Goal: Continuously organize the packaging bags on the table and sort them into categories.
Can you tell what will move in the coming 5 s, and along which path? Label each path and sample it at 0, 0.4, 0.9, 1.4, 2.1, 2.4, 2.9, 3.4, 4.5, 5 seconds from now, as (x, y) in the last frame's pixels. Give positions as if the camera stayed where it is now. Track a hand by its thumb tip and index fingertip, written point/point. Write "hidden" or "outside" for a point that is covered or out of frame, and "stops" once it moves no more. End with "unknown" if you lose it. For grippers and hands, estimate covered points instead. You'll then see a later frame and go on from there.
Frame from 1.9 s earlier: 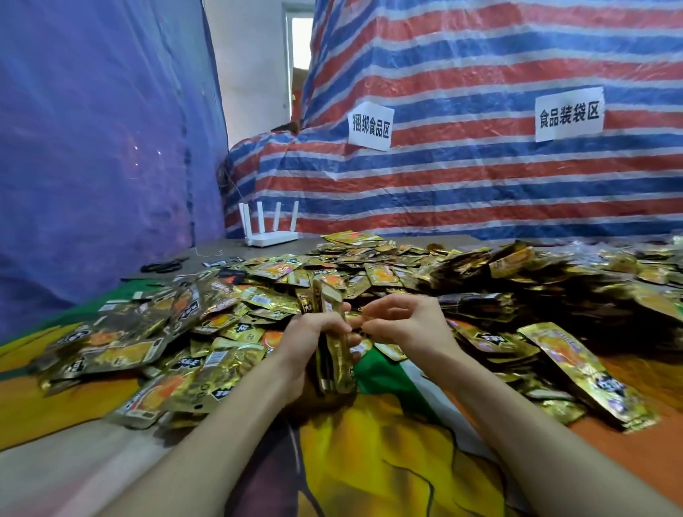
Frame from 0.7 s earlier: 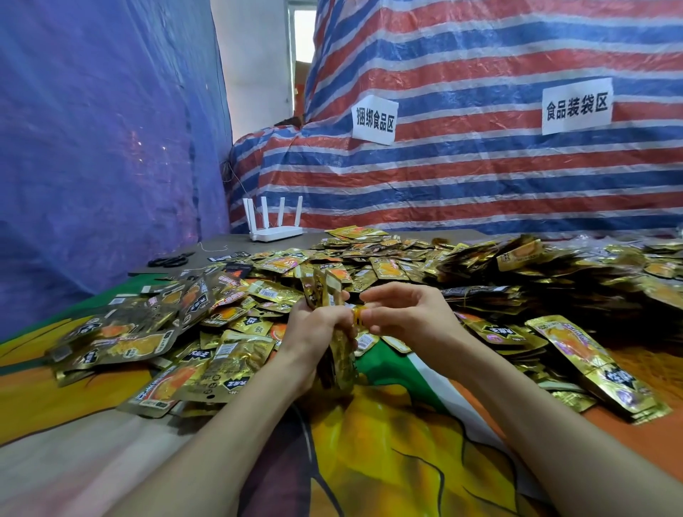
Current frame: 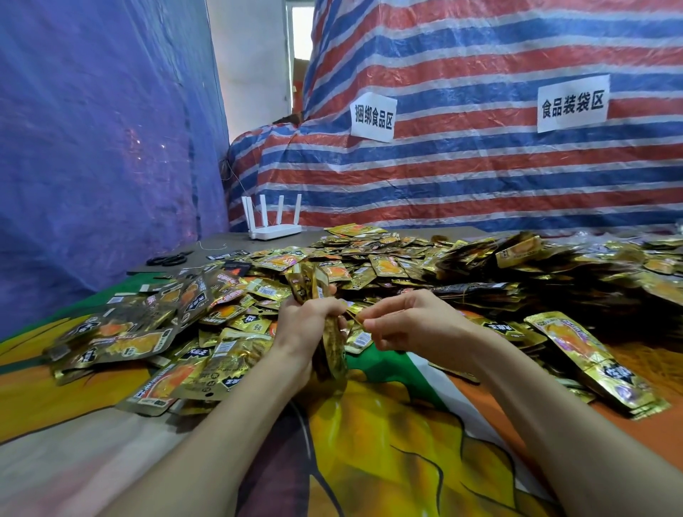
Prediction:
bundle of gold snack packets: (322, 324) (338, 331) (340, 325) (346, 338) (338, 329) (307, 302) (332, 304) (337, 316) (499, 244) (505, 239)
yellow rubber band: (353, 317) (371, 298) (364, 299) (364, 300) (378, 300) (343, 301) (339, 307) (339, 306) hidden hidden
left hand: (343, 309)/(343, 295) (363, 318)/(366, 311) (364, 309)/(366, 309) (367, 318)/(378, 315) (368, 311)/(373, 313) (310, 264)/(267, 266) (324, 271)/(350, 279) (328, 271)/(339, 287) (401, 308)/(402, 318) (366, 300)/(369, 298)
right hand: (364, 327)/(357, 323) (390, 277)/(387, 281) (373, 308)/(345, 292) (361, 312)/(339, 296) (379, 277)/(367, 258) (322, 327)/(338, 279) (323, 334)/(340, 291) (344, 298)/(343, 292) (490, 228)/(516, 224) (436, 219)/(468, 200)

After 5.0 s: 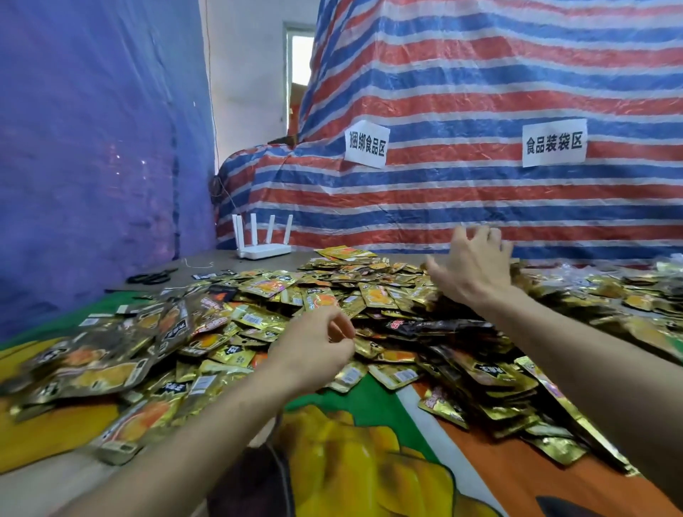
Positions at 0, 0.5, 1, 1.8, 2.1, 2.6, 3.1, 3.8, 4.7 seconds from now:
bundle of gold snack packets: hidden hidden hidden (327, 285) (338, 312) (357, 334) (347, 332) (347, 329) (344, 364)
left hand: (355, 338)/(359, 335) (275, 354)/(271, 318) (265, 322)/(275, 311) (282, 265)/(292, 268) (298, 303)/(295, 321) (367, 387)/(367, 393) (349, 334)/(325, 323) (352, 353)/(326, 306) (369, 375)/(368, 307)
right hand: (428, 254)/(459, 236) (331, 355)/(323, 303) (345, 335)/(343, 329) (385, 279)/(388, 291) (362, 335)/(364, 325) (364, 310)/(359, 314) (352, 330)/(341, 327) (353, 340)/(350, 343) (408, 346)/(405, 369)

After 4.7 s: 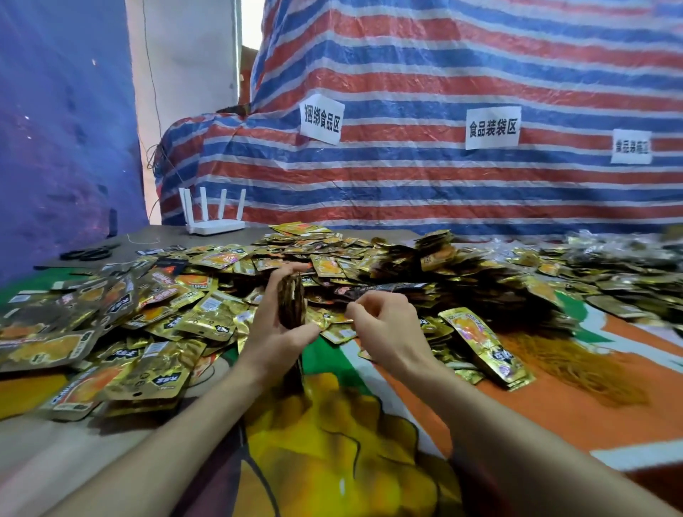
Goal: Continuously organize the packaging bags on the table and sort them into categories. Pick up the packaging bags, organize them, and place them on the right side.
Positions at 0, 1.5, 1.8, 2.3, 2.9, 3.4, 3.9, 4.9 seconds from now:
bundle of gold snack packets: (291, 320) (294, 334) (294, 335) (295, 335) (287, 339) (268, 330) (265, 324) (256, 301)
yellow rubber band: hidden hidden hidden hidden (392, 286) (297, 310) (314, 285) (266, 304)
left hand: (313, 329)/(313, 271) (317, 330)/(321, 269) (317, 331)/(321, 268) (319, 330)/(322, 270) (312, 329)/(317, 269) (292, 318)/(295, 284) (268, 309)/(303, 273) (252, 276)/(224, 263)
right hand: (348, 303)/(345, 322) (560, 339)/(565, 337) (561, 341)/(561, 340) (565, 359)/(583, 348) (401, 274)/(407, 281) (296, 308)/(308, 315) (336, 280)/(334, 281) (253, 330)/(261, 290)

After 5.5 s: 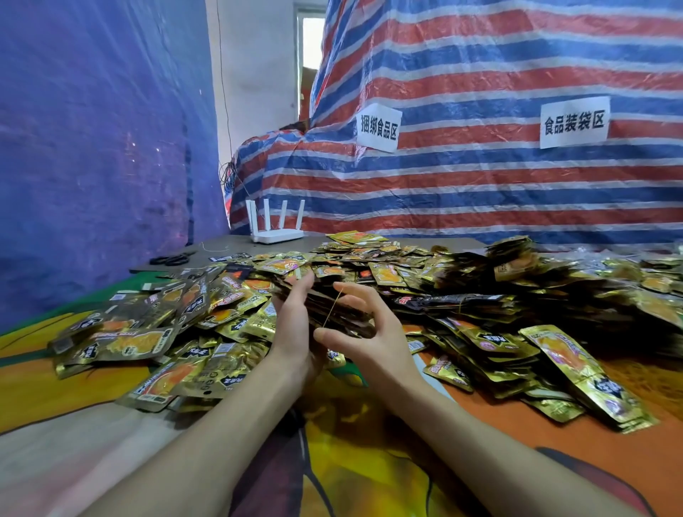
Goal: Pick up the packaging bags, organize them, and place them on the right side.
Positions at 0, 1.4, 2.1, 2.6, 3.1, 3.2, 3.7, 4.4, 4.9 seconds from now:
bundle of gold snack packets: (329, 309) (409, 243) (450, 246) (478, 247) stops
bundle of gold snack packets: hidden hidden hidden hidden hidden hidden (305, 309) (327, 274) (337, 244)
single gold snack packet: hidden hidden hidden (304, 337) (325, 341) (323, 347) (323, 347) (321, 344) (334, 371)
left hand: (315, 272)/(326, 285) (341, 284)/(345, 285) (361, 302)/(368, 304) (290, 317)/(257, 298) (300, 324)/(262, 308) (305, 317)/(262, 307) (296, 326)/(279, 313) (303, 288)/(297, 277) (309, 238)/(306, 220)
right hand: (315, 339)/(329, 287) (397, 266)/(413, 236) (444, 247)/(461, 241) (310, 335)/(359, 318) (304, 326)/(343, 314) (303, 313)/(339, 312) (304, 314)/(332, 306) (342, 271)/(347, 264) (364, 252)/(362, 245)

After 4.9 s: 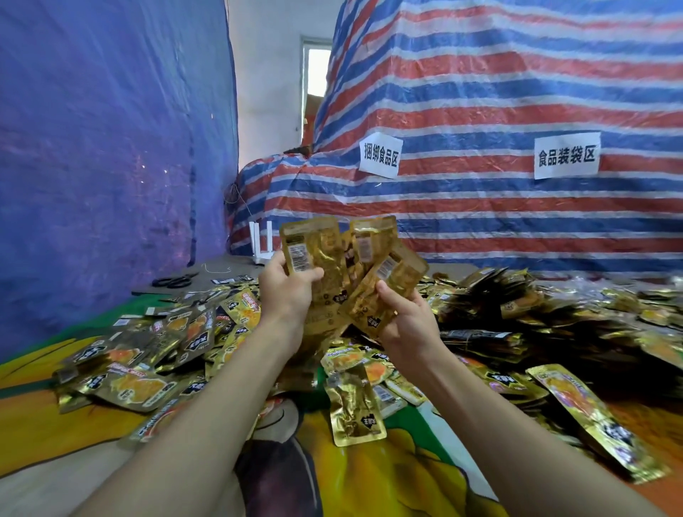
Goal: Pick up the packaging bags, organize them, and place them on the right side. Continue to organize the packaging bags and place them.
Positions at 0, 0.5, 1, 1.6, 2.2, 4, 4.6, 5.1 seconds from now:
bundle of gold snack packets: (347, 279) (355, 338) (365, 345) (371, 344) (371, 347) (370, 353) (364, 357) (362, 355)
left hand: (320, 273)/(318, 256) (343, 344)/(344, 323) (339, 321)/(329, 311) (369, 356)/(353, 316) (352, 342)/(346, 307) (391, 371)/(393, 351) (395, 372)/(379, 345) (387, 372)/(378, 349)
right hand: (374, 288)/(371, 279) (366, 364)/(364, 340) (358, 366)/(359, 335) (374, 375)/(362, 338) (362, 374)/(357, 333) (420, 308)/(419, 305) unknown

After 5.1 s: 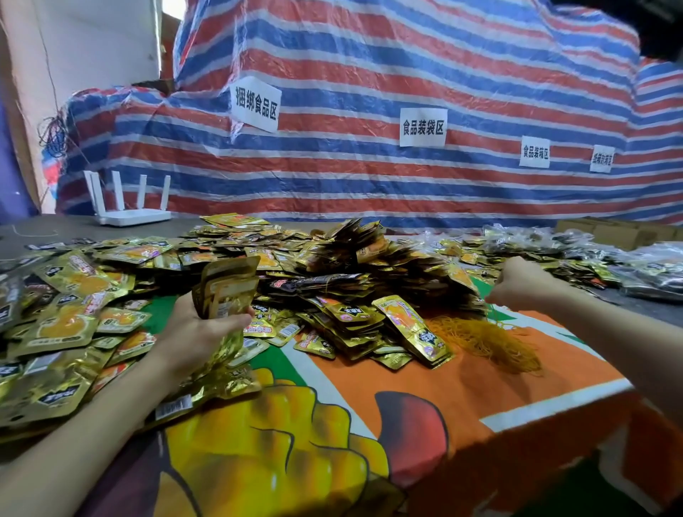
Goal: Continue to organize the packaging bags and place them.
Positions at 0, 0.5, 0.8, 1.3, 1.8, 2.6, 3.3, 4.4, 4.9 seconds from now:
bundle of gold snack packets: (225, 307) (193, 299) (189, 301) (196, 313) (180, 304) (154, 284) (183, 278) (254, 251) (367, 190)
yellow rubber band: (490, 310) (358, 237) (227, 292) (230, 307) (233, 288) (205, 294) (205, 274) hidden hidden
left hand: (251, 320)/(243, 300) (220, 295)/(230, 287) (219, 296)/(235, 284) (224, 311)/(231, 310) (199, 290)/(220, 277) (185, 269)/(193, 268) (195, 256)/(223, 263) (194, 262)/(220, 278) (222, 278)/(245, 296)
right hand: (493, 299)/(507, 299) (367, 222)/(365, 228) (227, 275)/(226, 291) (230, 294)/(230, 300) (259, 277)/(255, 281) (196, 326)/(206, 271) (185, 320)/(205, 263) (246, 261)/(248, 249) (380, 194)/(374, 186)

